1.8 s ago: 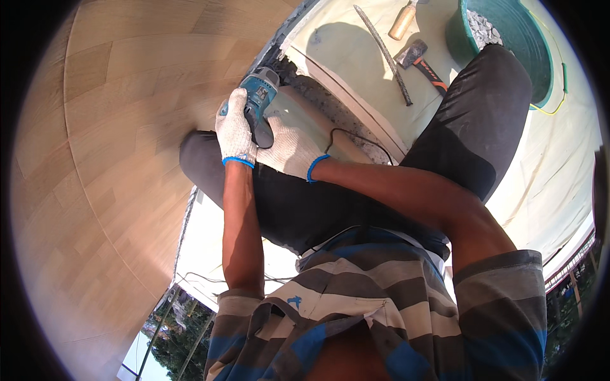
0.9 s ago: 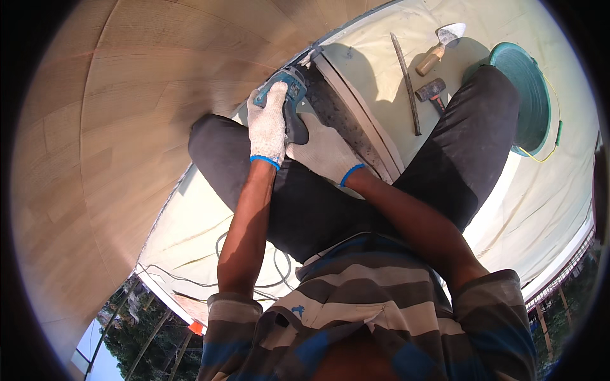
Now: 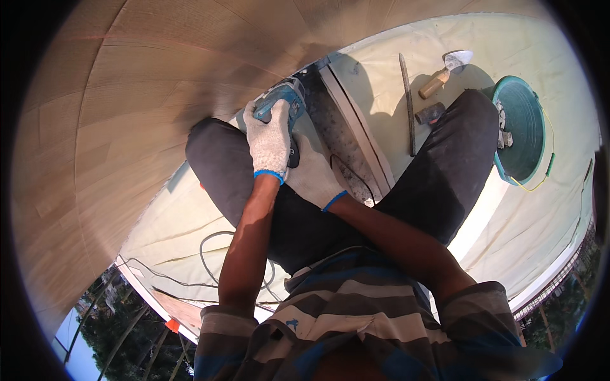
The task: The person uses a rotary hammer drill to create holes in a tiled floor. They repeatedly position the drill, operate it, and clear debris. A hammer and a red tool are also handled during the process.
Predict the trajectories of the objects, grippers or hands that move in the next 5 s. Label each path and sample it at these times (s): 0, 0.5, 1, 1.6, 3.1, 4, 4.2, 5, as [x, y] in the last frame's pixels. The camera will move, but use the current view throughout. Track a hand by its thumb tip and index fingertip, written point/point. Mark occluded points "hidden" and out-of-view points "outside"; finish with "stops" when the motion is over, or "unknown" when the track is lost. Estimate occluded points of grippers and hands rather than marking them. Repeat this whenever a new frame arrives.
teal rotary hammer drill: [284, 107] [274, 107] [285, 107] [297, 103] [281, 107] [276, 110] stops
hammer with orange and black handle: [432, 116] [432, 116] [432, 116] [432, 116] [432, 116] [432, 116] [432, 116] [443, 126]
left hand: [281, 102]/[256, 103] [270, 105]/[243, 107] [280, 99]/[254, 103] [287, 93]/[278, 92] [274, 108]/[260, 105] [266, 116]/[257, 115] [261, 122]/[250, 121] [345, 101]/[313, 75]
right hand: [274, 164]/[294, 135] [259, 168]/[274, 137] [267, 166]/[283, 137] [289, 153]/[303, 130] [444, 190]/[461, 164] [476, 230]/[479, 210] [452, 204]/[452, 196] [431, 144]/[438, 132]

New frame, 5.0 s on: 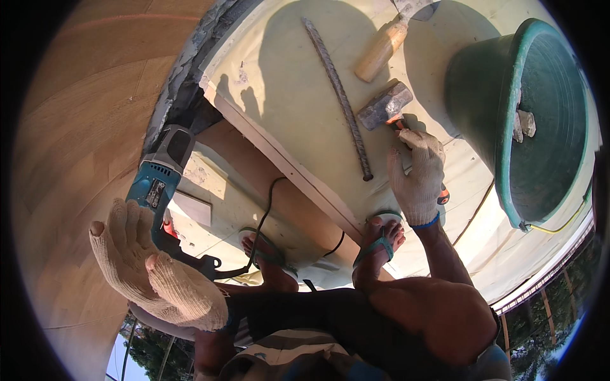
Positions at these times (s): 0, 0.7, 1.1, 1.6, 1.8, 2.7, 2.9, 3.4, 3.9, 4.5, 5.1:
hammer with orange and black handle: [402, 131] [385, 147] [370, 154] [368, 161] [371, 167] [397, 151] [398, 150] [408, 164] [402, 166] [388, 207] [397, 163]
chisel with red grip and guard: [169, 227] [169, 227] [169, 227] [169, 227] [169, 227] [169, 227] [170, 219] [214, 254] [323, 236] [275, 128] [233, 124]
long steel rod chisel: [341, 97] [328, 110] [287, 106] [332, 97] [336, 91] [340, 99] [340, 99] [340, 99] [340, 99] [330, 66] outside
trowel with wooden handle: [396, 33] [396, 33] [396, 33] [396, 33] [396, 33] [396, 33] [396, 33] [396, 33] [396, 33] [394, 22] outside
left hand: [158, 225]/[119, 201] [333, 109]/[331, 124] [266, 105]/[283, 105] [316, 100]/[333, 110] [343, 112]/[348, 119] [165, 223]/[148, 214] [179, 227]/[169, 222] [217, 266]/[213, 261] [335, 257]/[328, 238] [289, 124]/[307, 128] [213, 120]/[222, 111]
right hand: [395, 151]/[403, 132] [398, 160]/[399, 147] [387, 156]/[386, 150] [389, 144]/[390, 147] [393, 144]/[394, 152] [401, 146]/[407, 138] [399, 149]/[413, 134] [412, 150]/[402, 146] [409, 155]/[422, 144] [338, 81]/[333, 63] [399, 131]/[429, 103]

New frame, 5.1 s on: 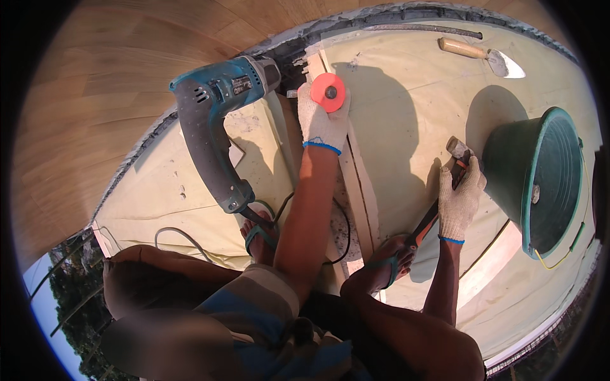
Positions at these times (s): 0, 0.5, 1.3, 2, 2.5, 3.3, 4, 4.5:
hammer with orange and black handle: [452, 181] [449, 182] [459, 177] [394, 158] [367, 156] [347, 166] [338, 138] [317, 92]
chisel with red grip and guard: [326, 92] [317, 92] [312, 80] [304, 79] [304, 81] [302, 88] [301, 78] [308, 65]
left hand: [308, 80]/[321, 78] [311, 80]/[320, 81] [300, 74]/[305, 69] [290, 74]/[297, 66] [289, 77]/[298, 70] [290, 84]/[298, 77] [280, 78]/[291, 72] [294, 67]/[308, 64]
right hand: [446, 168]/[474, 156] [454, 176]/[481, 162] [454, 181]/[452, 187] [381, 181]/[385, 159] [354, 175]/[356, 161] [336, 185]/[344, 163] [334, 161]/[343, 129] [312, 106]/[327, 82]

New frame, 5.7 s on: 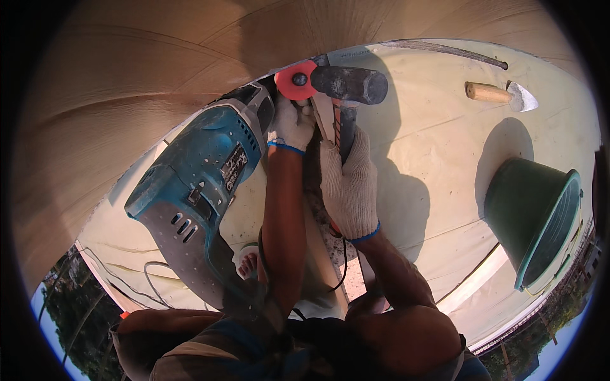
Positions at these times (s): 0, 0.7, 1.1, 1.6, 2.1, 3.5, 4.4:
hammer with orange and black handle: [344, 122] [404, 174] [416, 179] [420, 176] [425, 192] stops
chisel with red grip and guard: [297, 80] [296, 75] [292, 77] [295, 71] [299, 71] [305, 72] [326, 71]
left hand: [285, 81]/[294, 80] [292, 81]/[296, 75] [290, 76]/[291, 66] [285, 76]/[295, 65] [322, 108]/[309, 102] [357, 149]/[335, 137] [345, 116]/[326, 113]
right hand: [328, 145]/[343, 130] [386, 190]/[391, 176] [406, 187]/[404, 175] [406, 181]/[401, 175] [341, 133]/[350, 104] [308, 74]/[294, 89] [353, 90]/[334, 95]

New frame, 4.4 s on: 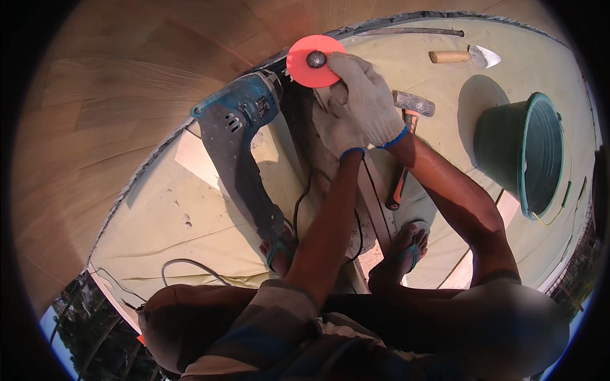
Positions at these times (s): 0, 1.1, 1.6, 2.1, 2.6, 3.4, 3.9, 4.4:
teal rotary hammer drill: [236, 116] [236, 116] [242, 109] [246, 110] [242, 110] [237, 116] [235, 114] [260, 112]
chisel with red grip and guard: [315, 62] [452, 131] stops
left hand: [336, 98]/[321, 100] [211, 107]/[203, 90] [199, 60]/[239, 88] [217, 67]/[244, 85] [209, 53]/[212, 83] [180, 91]/[184, 100] [205, 71]/[235, 99] [268, 92]/[257, 102]
right hand: [335, 61]/[323, 67] [410, 141]/[415, 118] [238, 175]/[238, 165] [242, 160]/[237, 167] [252, 188]/[258, 176] [258, 206]/[256, 149] [218, 195]/[234, 161] [232, 182]/[236, 161]

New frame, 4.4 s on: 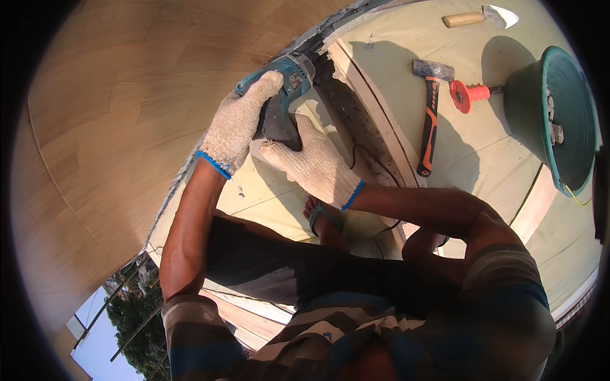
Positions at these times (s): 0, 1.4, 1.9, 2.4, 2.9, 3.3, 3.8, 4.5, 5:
teal rotary hammer drill: [280, 95] [301, 83] [282, 93] [298, 81] [287, 92] [277, 98] [288, 96] [285, 92] [295, 92]
left hand: [278, 80]/[278, 88] [278, 71]/[282, 75] [254, 72]/[290, 79] [292, 75]/[315, 59] [280, 81]/[301, 67] [262, 93]/[297, 75] [277, 94]/[311, 75] [256, 104]/[298, 81] [280, 92]/[317, 85]
right hand: [261, 151]/[271, 136] [285, 148]/[302, 127] [271, 160]/[292, 130] [296, 134]/[326, 96] [288, 134]/[319, 100] [267, 145]/[305, 96] [280, 141]/[314, 104] [282, 144]/[312, 103] [289, 147]/[331, 96]

